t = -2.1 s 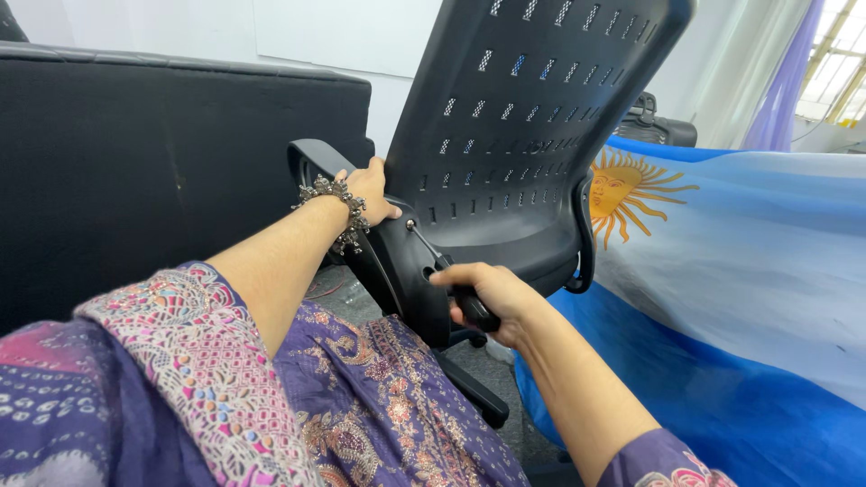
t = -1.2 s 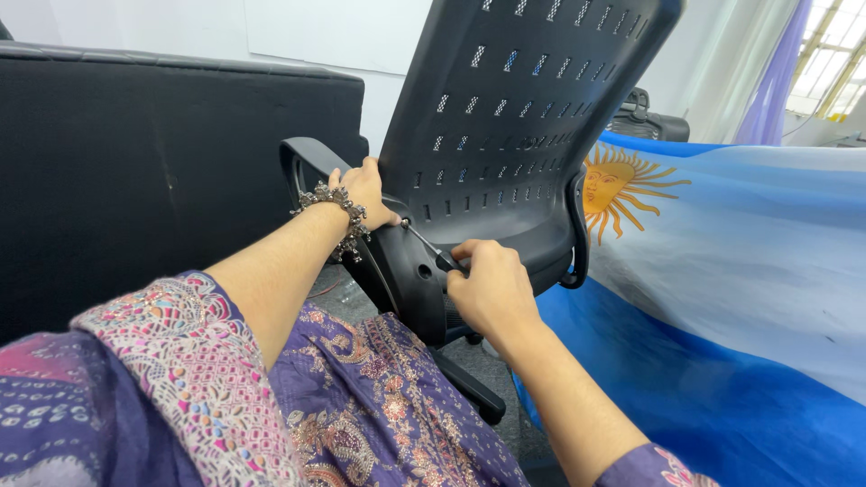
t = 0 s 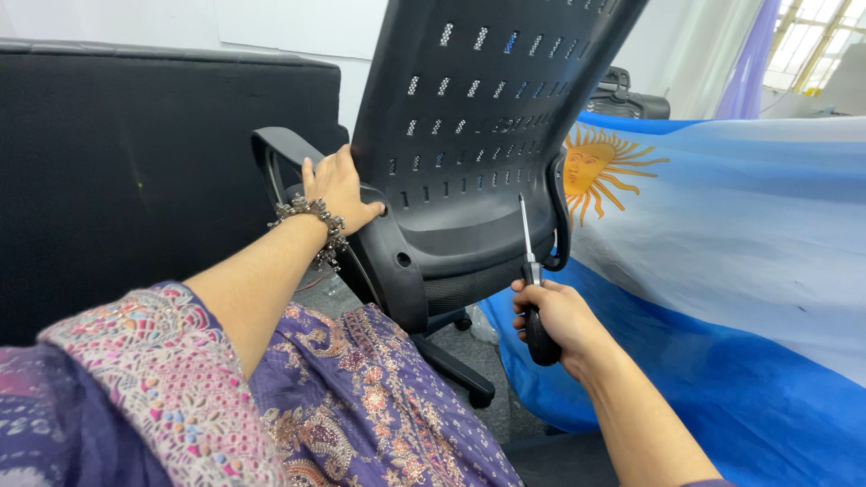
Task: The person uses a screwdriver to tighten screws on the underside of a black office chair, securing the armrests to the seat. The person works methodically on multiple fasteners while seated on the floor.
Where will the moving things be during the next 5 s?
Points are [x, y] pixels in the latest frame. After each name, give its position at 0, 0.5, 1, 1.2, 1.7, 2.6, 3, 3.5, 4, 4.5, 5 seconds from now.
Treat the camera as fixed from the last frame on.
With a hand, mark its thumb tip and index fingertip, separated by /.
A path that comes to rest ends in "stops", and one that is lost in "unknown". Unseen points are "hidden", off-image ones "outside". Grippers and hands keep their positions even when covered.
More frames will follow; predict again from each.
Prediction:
black-handled screwdriver: [533, 280] [630, 375] [684, 449] [683, 451] [619, 369] [446, 234] [445, 238] [465, 232] [440, 233] [430, 237] [422, 238]
small metal screw: hidden outside outside outside [579, 391] [421, 277] [405, 275] [408, 263] [400, 260] stops
left hand: [384, 209]/[346, 142] [597, 323]/[599, 292] outside outside [571, 389]/[566, 364] [405, 211]/[359, 172] [397, 208]/[351, 170] [384, 208]/[348, 168] [384, 204]/[347, 167] [391, 218]/[366, 227] [388, 230]/[375, 246]
right hand: [519, 293]/[513, 291] [603, 404]/[618, 400] [665, 479]/[679, 480] [664, 480]/[676, 482] [584, 380]/[604, 385] [428, 265]/[439, 257] [411, 267]/[432, 264] [417, 254]/[442, 247] [404, 262]/[428, 260] [401, 261]/[423, 265] [403, 265]/[420, 267]

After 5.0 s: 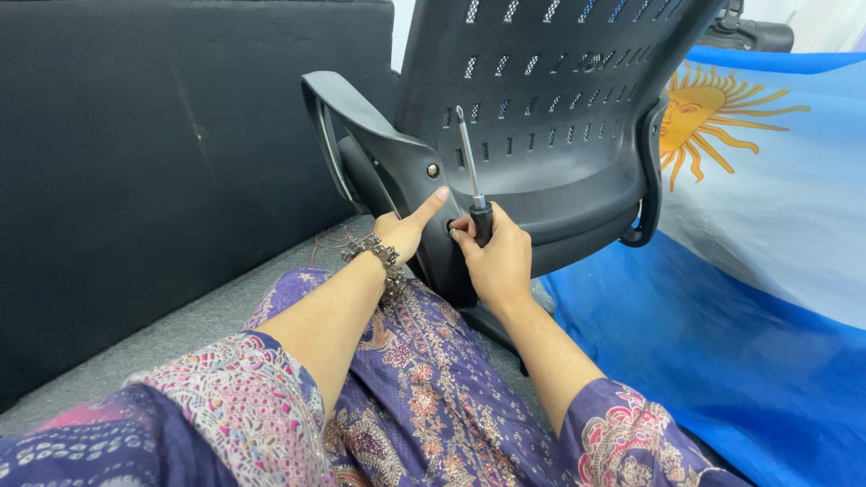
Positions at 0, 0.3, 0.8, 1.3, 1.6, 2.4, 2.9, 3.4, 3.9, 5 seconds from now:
black-handled screwdriver: [480, 204] [477, 199] [490, 190] [471, 188] [468, 191] [464, 277] stops
small metal screw: [452, 230] [449, 229] [448, 228] [428, 219] [426, 220] stops
left hand: [442, 193]/[427, 209] [440, 193]/[425, 214] [439, 193]/[429, 213] [422, 179]/[416, 206] [421, 179]/[397, 213] [423, 187]/[405, 216] [428, 211]/[416, 239] [423, 202]/[402, 231] [418, 200]/[409, 227] [430, 220]/[415, 239]
right hand: [458, 234]/[477, 238] [455, 231]/[476, 231] [449, 228]/[479, 222] [430, 221]/[463, 221] [428, 218]/[462, 224] [466, 296]/[471, 279] [466, 300]/[478, 278] [462, 296]/[470, 273] [456, 305]/[480, 269] [476, 312]/[483, 273]

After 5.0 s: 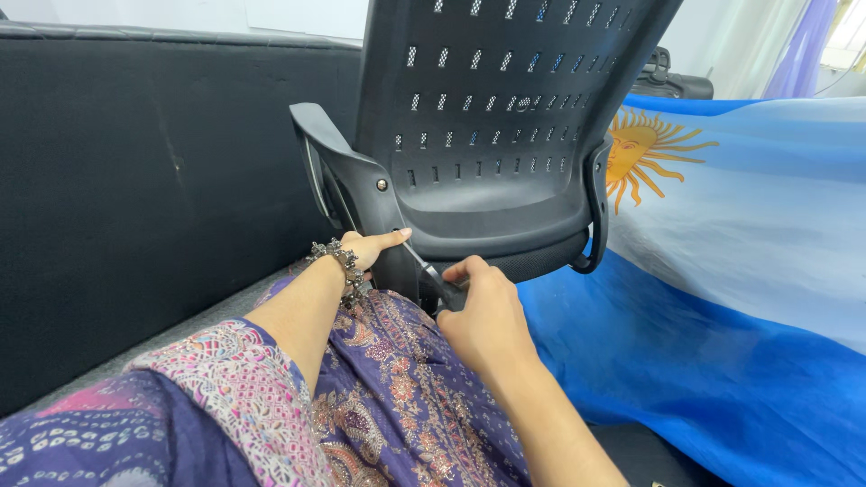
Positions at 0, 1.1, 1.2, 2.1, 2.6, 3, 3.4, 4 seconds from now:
black-handled screwdriver: [436, 276] [440, 271] [439, 269] [439, 277] [439, 274] [432, 268] [427, 272] [461, 270]
left hand: [408, 233]/[395, 252] [390, 209]/[377, 238] [390, 209]/[375, 238] [395, 207]/[384, 231] [411, 231]/[396, 246] [405, 227]/[391, 243] [381, 204]/[379, 243] [402, 206]/[388, 240]
right hand: [449, 309]/[455, 274] [432, 295]/[458, 276] [448, 295]/[461, 271] [449, 271]/[437, 268] [453, 258]/[431, 281] [437, 304]/[446, 268] [439, 262]/[425, 278] [474, 265]/[466, 273]

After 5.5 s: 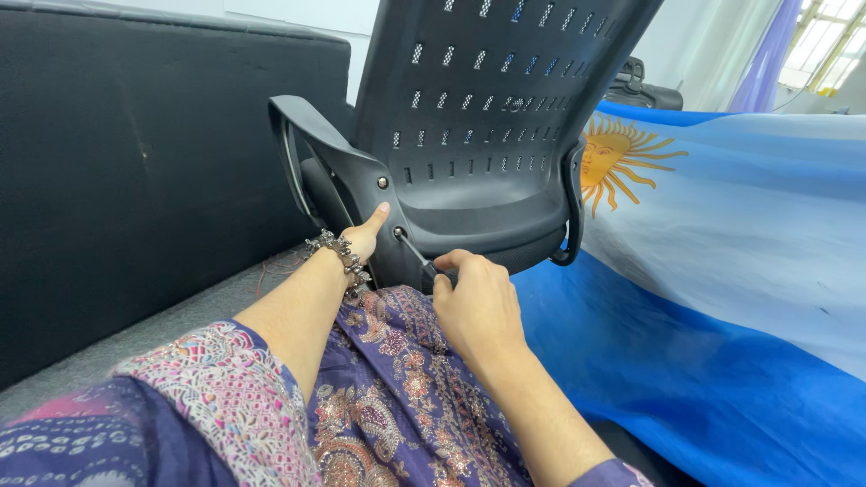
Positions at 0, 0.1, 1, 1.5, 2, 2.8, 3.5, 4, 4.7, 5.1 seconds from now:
black-handled screwdriver: [432, 271] [429, 272] [443, 269] [434, 275] [434, 269] [418, 248] [419, 258] [418, 267] [418, 271] [411, 272]
left hand: [387, 204]/[367, 235] [388, 204]/[367, 235] [389, 222]/[376, 232] [417, 235]/[415, 244] [396, 228]/[412, 236] [353, 190]/[340, 212] [358, 197]/[350, 218] [360, 196]/[332, 222] [356, 199]/[335, 230] [357, 199]/[342, 228]
right hand: [438, 274]/[442, 259] [446, 279]/[443, 271] [461, 272]/[453, 270] [431, 295]/[438, 277] [455, 267]/[451, 265] [431, 269]/[457, 248] [435, 296]/[458, 261] [430, 280]/[442, 277] [434, 271]/[433, 283] [435, 273]/[427, 290]

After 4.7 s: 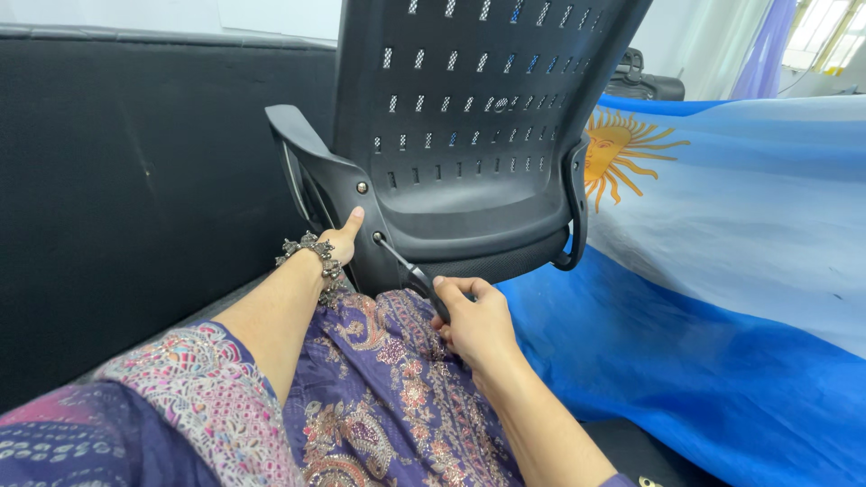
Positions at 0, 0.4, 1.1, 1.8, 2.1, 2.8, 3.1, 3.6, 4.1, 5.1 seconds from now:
black-handled screwdriver: [419, 276] [412, 278] [414, 276] [401, 279] [413, 281] [447, 216] [410, 198] [403, 198] [406, 202] [397, 209]
left hand: [360, 207]/[341, 238] [360, 207]/[348, 236] [383, 228]/[347, 239] [364, 221]/[359, 235] [368, 215]/[364, 231] [348, 194]/[375, 224] [326, 194]/[375, 221] [325, 214]/[363, 236] [320, 199]/[369, 210] [313, 185]/[366, 193]
right hand: [435, 276]/[435, 288] [437, 278]/[429, 295] [437, 278]/[433, 295] [421, 281]/[412, 270] [425, 275]/[415, 293] [408, 244]/[423, 254] [387, 244]/[406, 235] [381, 246]/[403, 240] [379, 242]/[400, 240] [380, 242]/[407, 233]

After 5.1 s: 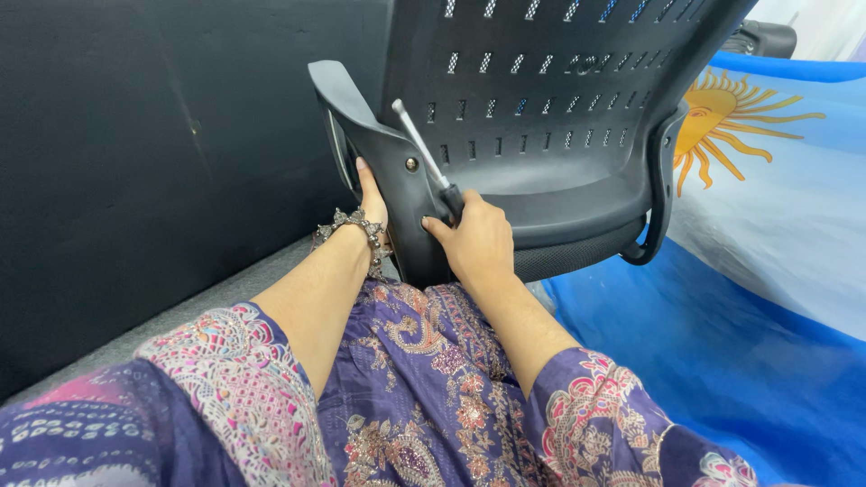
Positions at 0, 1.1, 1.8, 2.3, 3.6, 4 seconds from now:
black-handled screwdriver: [448, 191] [467, 155] [455, 145] [452, 152] [459, 211] [443, 223]
left hand: [357, 156]/[412, 167] [401, 162]/[389, 194] [375, 149]/[403, 196] [377, 150]/[398, 193] [390, 157]/[384, 195] [392, 159]/[405, 201]
right hand: [426, 226]/[457, 218] [428, 184]/[452, 195] [409, 168]/[446, 186] [401, 170]/[438, 189] [462, 222]/[470, 207] [439, 207]/[425, 219]

